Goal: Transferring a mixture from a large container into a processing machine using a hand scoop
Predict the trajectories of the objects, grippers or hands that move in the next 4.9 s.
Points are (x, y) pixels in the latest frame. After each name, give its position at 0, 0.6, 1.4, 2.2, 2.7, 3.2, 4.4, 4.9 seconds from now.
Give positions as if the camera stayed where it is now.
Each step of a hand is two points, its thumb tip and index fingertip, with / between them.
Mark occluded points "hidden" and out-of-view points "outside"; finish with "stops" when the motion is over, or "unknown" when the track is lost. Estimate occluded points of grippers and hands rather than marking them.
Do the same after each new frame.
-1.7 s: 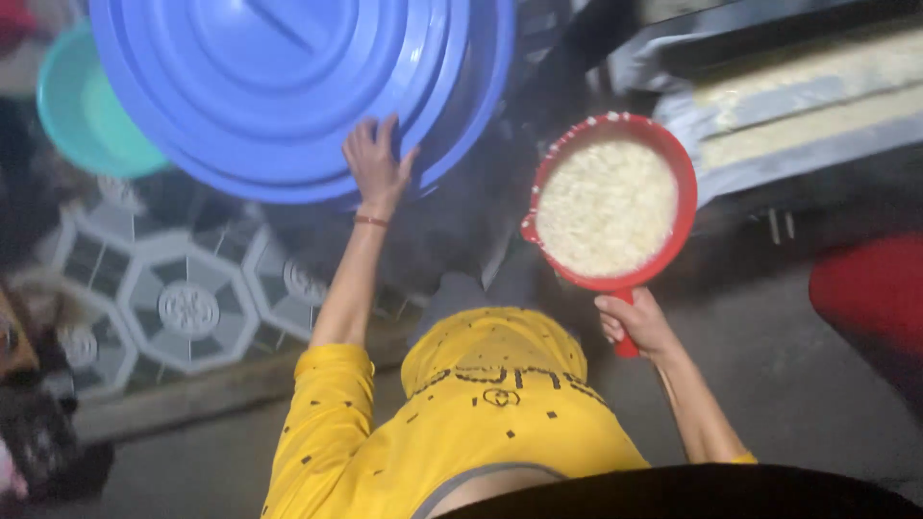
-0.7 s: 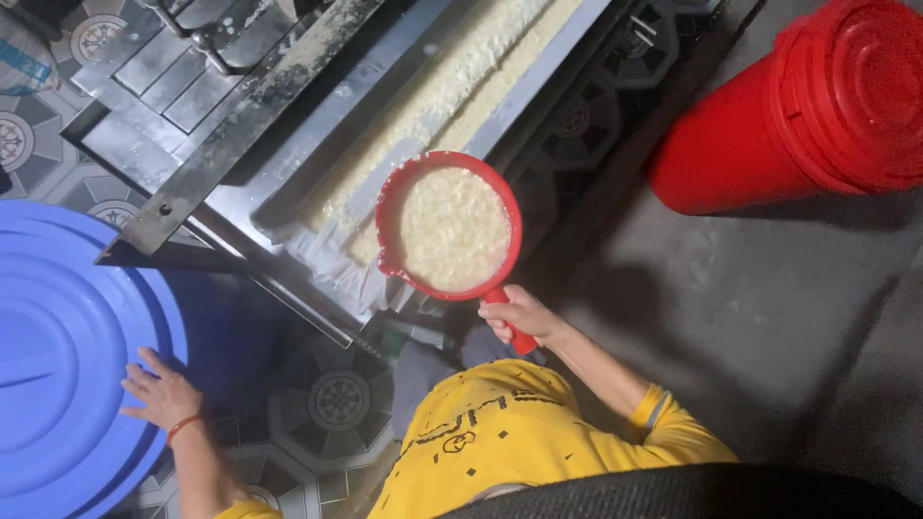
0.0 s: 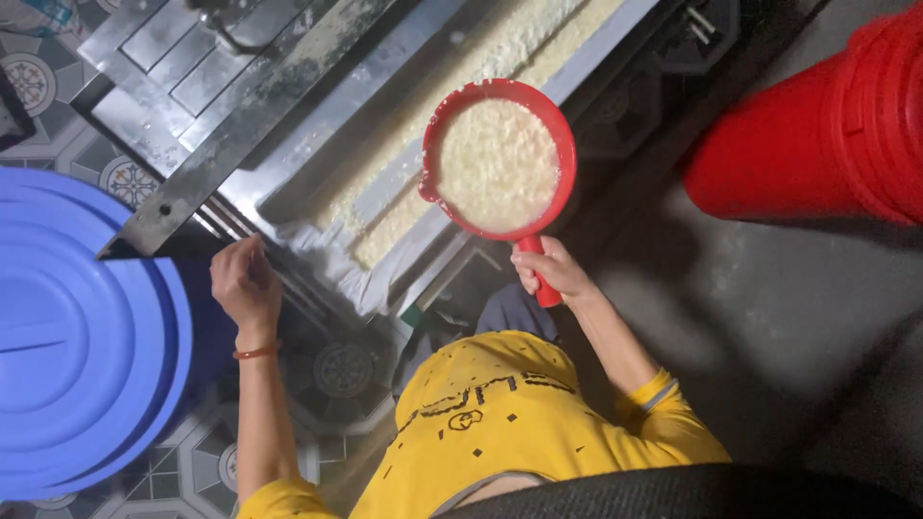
red plastic hand scoop: (499, 160) (565, 41) outside outside outside outside (447, 126) (471, 96)
left hand: (252, 249)/(260, 238) (277, 211)/(279, 217) (285, 231)/(287, 224) (290, 240)/(288, 235) (288, 248)/(287, 250) (287, 249)/(287, 245) unknown
right hand: (512, 258)/(522, 265) (604, 128)/(614, 133) (677, 26)/(682, 27) outside outside (691, 27)/(693, 42) (498, 186)/(520, 207) (529, 166)/(532, 146)

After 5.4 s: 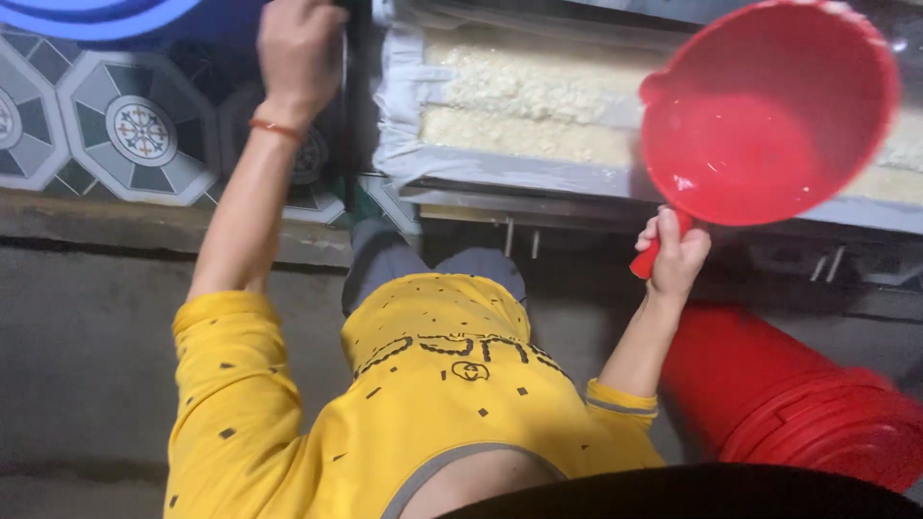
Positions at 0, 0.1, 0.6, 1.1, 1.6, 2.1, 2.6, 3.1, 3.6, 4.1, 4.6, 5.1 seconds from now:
red plastic hand scoop: (767, 112) (768, 113) (402, 39) outside outside outside outside outside outside (354, 145) (472, 146) (530, 151)
large round blue lid: (79, 9) (79, 9) outside (80, 71) (10, 192) (47, 211) outside outside outside outside outside outside
left hand: (328, 23)/(342, 20) (219, 29)/outside (145, 52)/outside unknown
right hand: (666, 209)/(661, 212) (639, 200)/(633, 205) (330, 162)/(342, 171) (117, 11)/outside outside (213, 3)/(221, 2) outside/(215, 0) outside (135, 134)/(158, 158) (292, 244)/(295, 255) (418, 257)/(423, 264) (473, 252)/(476, 257)

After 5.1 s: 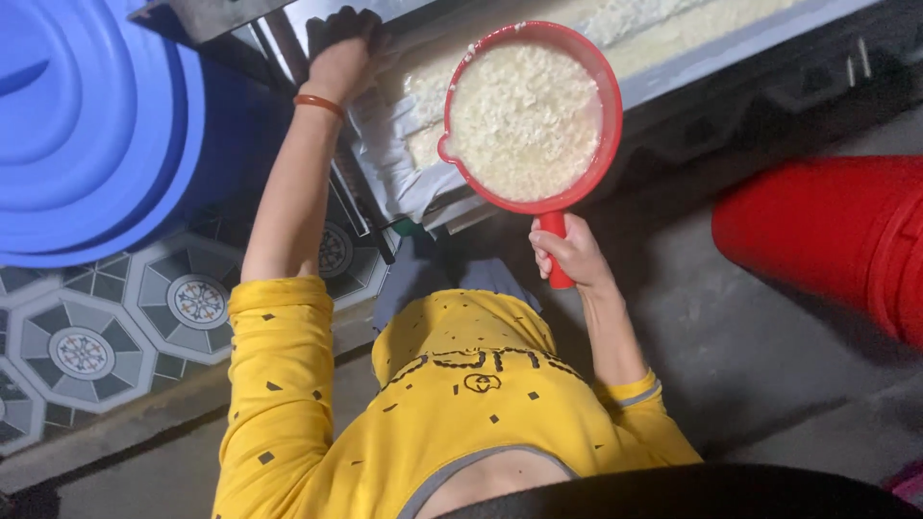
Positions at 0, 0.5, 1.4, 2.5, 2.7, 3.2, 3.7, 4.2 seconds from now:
red plastic hand scoop: (532, 118) (559, 103) (629, 60) outside outside outside outside outside
left hand: (388, 33)/(376, 31) (380, 47)/(371, 53) (375, 56)/(377, 53) (375, 79)/(379, 75) (374, 98)/(377, 96) (363, 112)/(363, 102) (365, 109)/(361, 106) (336, 107)/(338, 104)
right hand: (531, 234)/(535, 237) (541, 218)/(546, 219) (623, 178)/(627, 180) (771, 88)/(774, 90) (817, 63)/(818, 67) (898, 19)/(901, 21) outside outside

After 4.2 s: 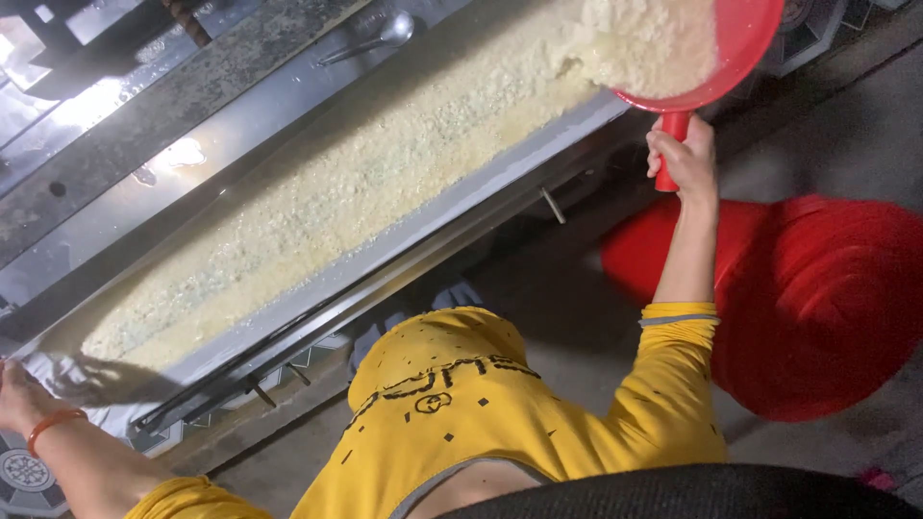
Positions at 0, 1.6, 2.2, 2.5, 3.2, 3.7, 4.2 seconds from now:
red plastic hand scoop: (685, 32) (115, 313) (174, 260) (206, 246) (217, 208) (26, 124) outside
left hand: (8, 351)/outside (6, 335)/(12, 336) (3, 343)/(5, 345) (1, 349)/outside (16, 349)/(9, 348) (18, 350)/(11, 351) (21, 353)/(17, 350)
right hand: (648, 135)/(653, 134) (194, 380)/(223, 399) (238, 345)/(256, 356) (267, 329)/(279, 340) (284, 321)/(296, 310) (15, 139)/(38, 141) (24, 118)/(37, 123)

